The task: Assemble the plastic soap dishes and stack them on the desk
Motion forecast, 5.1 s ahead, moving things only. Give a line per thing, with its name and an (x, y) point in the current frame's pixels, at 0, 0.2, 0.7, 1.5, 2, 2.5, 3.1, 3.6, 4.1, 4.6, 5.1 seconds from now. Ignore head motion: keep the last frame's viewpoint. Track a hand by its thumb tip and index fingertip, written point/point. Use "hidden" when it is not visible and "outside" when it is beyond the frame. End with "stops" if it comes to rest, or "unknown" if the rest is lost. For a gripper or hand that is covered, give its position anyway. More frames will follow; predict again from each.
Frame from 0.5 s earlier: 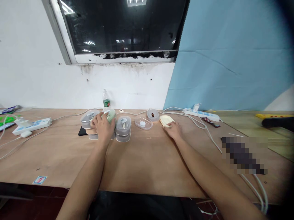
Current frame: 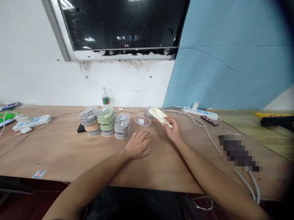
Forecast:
cream soap dish tray: (159, 116) (150, 140) (150, 141) (149, 143) hidden hidden hidden hidden hidden hidden hidden
grey soap dish body: (149, 112) (149, 112) (152, 112) (159, 115) (150, 141) stops
clear soap dish lid: (142, 121) (142, 121) (142, 121) (142, 121) (142, 121) (142, 121) (146, 124) (148, 122) (148, 128) (147, 135) (148, 135)
left hand: (151, 150)/(152, 139) (150, 150)/(150, 137) (149, 150)/(148, 143) (148, 148)/(146, 135) (148, 151)/(147, 139) (148, 149)/(145, 133) (147, 149)/(144, 132) (150, 149)/(144, 131) (145, 139)/(139, 132) (141, 136)/(134, 144) (144, 138)/(137, 142)
right hand: (164, 124)/(166, 123) (155, 142)/(158, 142) (153, 120)/(152, 114) (159, 120)/(160, 117) (150, 148)/(150, 142) (152, 131)/(149, 125) (152, 127)/(155, 126) (157, 129)/(158, 132) (158, 128)/(159, 135) (155, 133)/(162, 141) (156, 133)/(163, 142)

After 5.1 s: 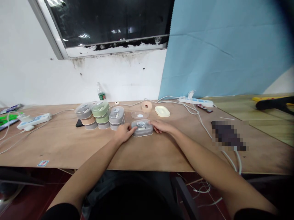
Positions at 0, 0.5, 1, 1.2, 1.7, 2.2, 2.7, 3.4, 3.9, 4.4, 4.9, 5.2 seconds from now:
cream soap dish tray: (162, 111) (162, 111) (162, 111) (162, 111) (162, 111) (166, 110) (163, 111) (153, 117) (150, 124) (150, 123) (146, 127) (144, 127)
grey soap dish body: (142, 129) (141, 129) (142, 128) (142, 129) (117, 108) (113, 109) stops
clear soap dish lid: (142, 125) (141, 125) (142, 125) (142, 125) (118, 104) (113, 106) stops
clear soap dish lid: (140, 115) (140, 115) (140, 115) (140, 115) (140, 115) (140, 115) (143, 117) (138, 118) (134, 119) (133, 116) stops
peach soap dish body: (147, 106) (147, 106) (147, 106) (147, 106) (147, 106) (147, 106) (147, 106) (147, 106) (147, 106) (147, 106) (150, 108) (155, 115)
left hand: (136, 127)/(130, 132) (137, 128)/(134, 122) (140, 136)/(135, 123) (140, 139)/(138, 123) (124, 117)/(116, 106) (134, 116)/(128, 106) (149, 129)/(147, 124) (143, 128)/(137, 118) (148, 130)/(144, 121) (148, 131)/(141, 121) (145, 126)/(139, 130) (144, 127)/(138, 118)
right hand: (148, 122)/(156, 130) (148, 123)/(155, 130) (148, 123)/(154, 128) (148, 123)/(154, 128) (150, 118)/(153, 122) (155, 113)/(156, 116) (158, 118)/(161, 115) (155, 120)/(158, 120) (154, 120)/(150, 113) (150, 112)/(150, 112) (149, 110)/(152, 111) (155, 117)/(161, 116)

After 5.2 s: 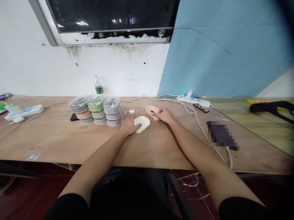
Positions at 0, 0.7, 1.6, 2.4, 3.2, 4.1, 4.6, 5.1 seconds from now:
clear soap dish lid: (131, 112) (131, 112) (131, 112) (132, 112) (146, 113) (144, 120) (143, 120) (140, 120)
peach soap dish body: (153, 112) (144, 122) (141, 123) (141, 123) (144, 124) (144, 124) (144, 125) (140, 124)
left hand: (141, 124)/(135, 115) (141, 133)/(134, 109) (137, 133)/(137, 116) (134, 114)/(132, 110) (135, 116)/(135, 110) (141, 121)/(136, 115) stops
right hand: (152, 114)/(158, 114) (147, 128)/(144, 118) (143, 131)/(140, 116) (143, 130)/(140, 115) (150, 114)/(151, 105) (150, 118)/(157, 129) (149, 126)/(156, 126) (143, 123)/(151, 124)

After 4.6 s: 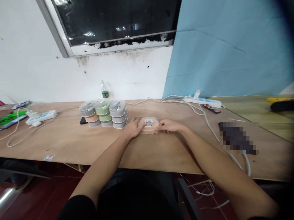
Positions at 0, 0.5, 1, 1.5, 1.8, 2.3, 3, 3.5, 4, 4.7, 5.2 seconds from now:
clear soap dish lid: (149, 122) (145, 123) (145, 121) (144, 120) (144, 120) (145, 121) (139, 118) (134, 117) stops
peach soap dish body: (149, 127) (146, 127) (146, 124) (145, 123) (145, 124) (145, 123) (139, 121) (134, 120) (134, 120) (132, 120) (132, 120)
left hand: (146, 123)/(141, 118) (145, 124)/(141, 120) (143, 130)/(145, 121) (146, 129)/(145, 119) (144, 128)/(144, 120) (144, 131)/(145, 120) (142, 126)/(141, 118) (144, 127)/(142, 120) (140, 123)/(142, 120) (150, 127)/(146, 116) (152, 128)/(144, 115)
right hand: (155, 128)/(163, 129) (149, 126)/(157, 127) (153, 127)/(153, 120) (151, 128)/(149, 116) (151, 128)/(149, 115) (151, 127)/(149, 116) (152, 125)/(150, 120) (152, 125)/(150, 121) (151, 125)/(150, 121) (142, 112)/(141, 111) (139, 115)/(138, 113)

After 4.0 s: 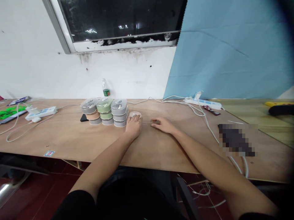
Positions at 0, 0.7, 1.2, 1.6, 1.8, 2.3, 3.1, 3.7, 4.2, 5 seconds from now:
clear soap dish lid: (135, 116) (135, 116) (135, 115) (153, 107) (160, 106) (148, 111) (147, 105) stops
peach soap dish body: (136, 119) (134, 119) (133, 118) (135, 119) (135, 120) (137, 120) (140, 121) (142, 117) (142, 114) (146, 119)
left hand: (141, 122)/(143, 119) (151, 126)/(147, 116) (153, 128)/(145, 114) (150, 125)/(144, 112) (145, 125)/(140, 117) (144, 127)/(143, 122) (146, 128)/(141, 119) (143, 119)/(140, 116) (145, 120)/(142, 115) (149, 125)/(146, 120)
right hand: (152, 125)/(151, 121) (143, 111)/(142, 111) (141, 114)/(139, 112) (158, 103)/(160, 100) (161, 105)/(166, 98) (153, 115)/(150, 111) (147, 117)/(146, 114) (148, 116)/(146, 114) (167, 110)/(166, 113) (161, 113)/(163, 114)

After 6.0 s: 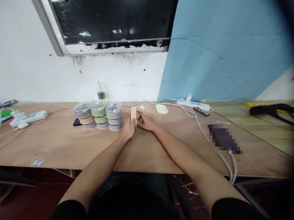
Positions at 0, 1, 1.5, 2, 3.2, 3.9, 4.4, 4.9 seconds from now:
grey soap dish body: (114, 110) (114, 110) (114, 110) (114, 110) (114, 110) (134, 121) stops
clear soap dish lid: (114, 107) (114, 107) (114, 107) (114, 107) (114, 107) (135, 119) (142, 118) (142, 108)
peach soap dish body: (134, 115) (144, 111) (153, 111) (153, 108) (150, 108) stops
left hand: (133, 118)/(135, 120) (139, 122)/(140, 125) (146, 129)/(144, 124) (151, 114)/(146, 106) (135, 131)/(139, 123) (131, 115)/(141, 117) (132, 117)/(138, 120) (132, 117)/(138, 119)
right hand: (137, 124)/(136, 112) (145, 117)/(146, 118) (156, 112)/(157, 109) (156, 109)/(161, 110) (110, 116)/(114, 104) (139, 127)/(138, 118) (147, 113)/(147, 118) (143, 109)/(143, 112)

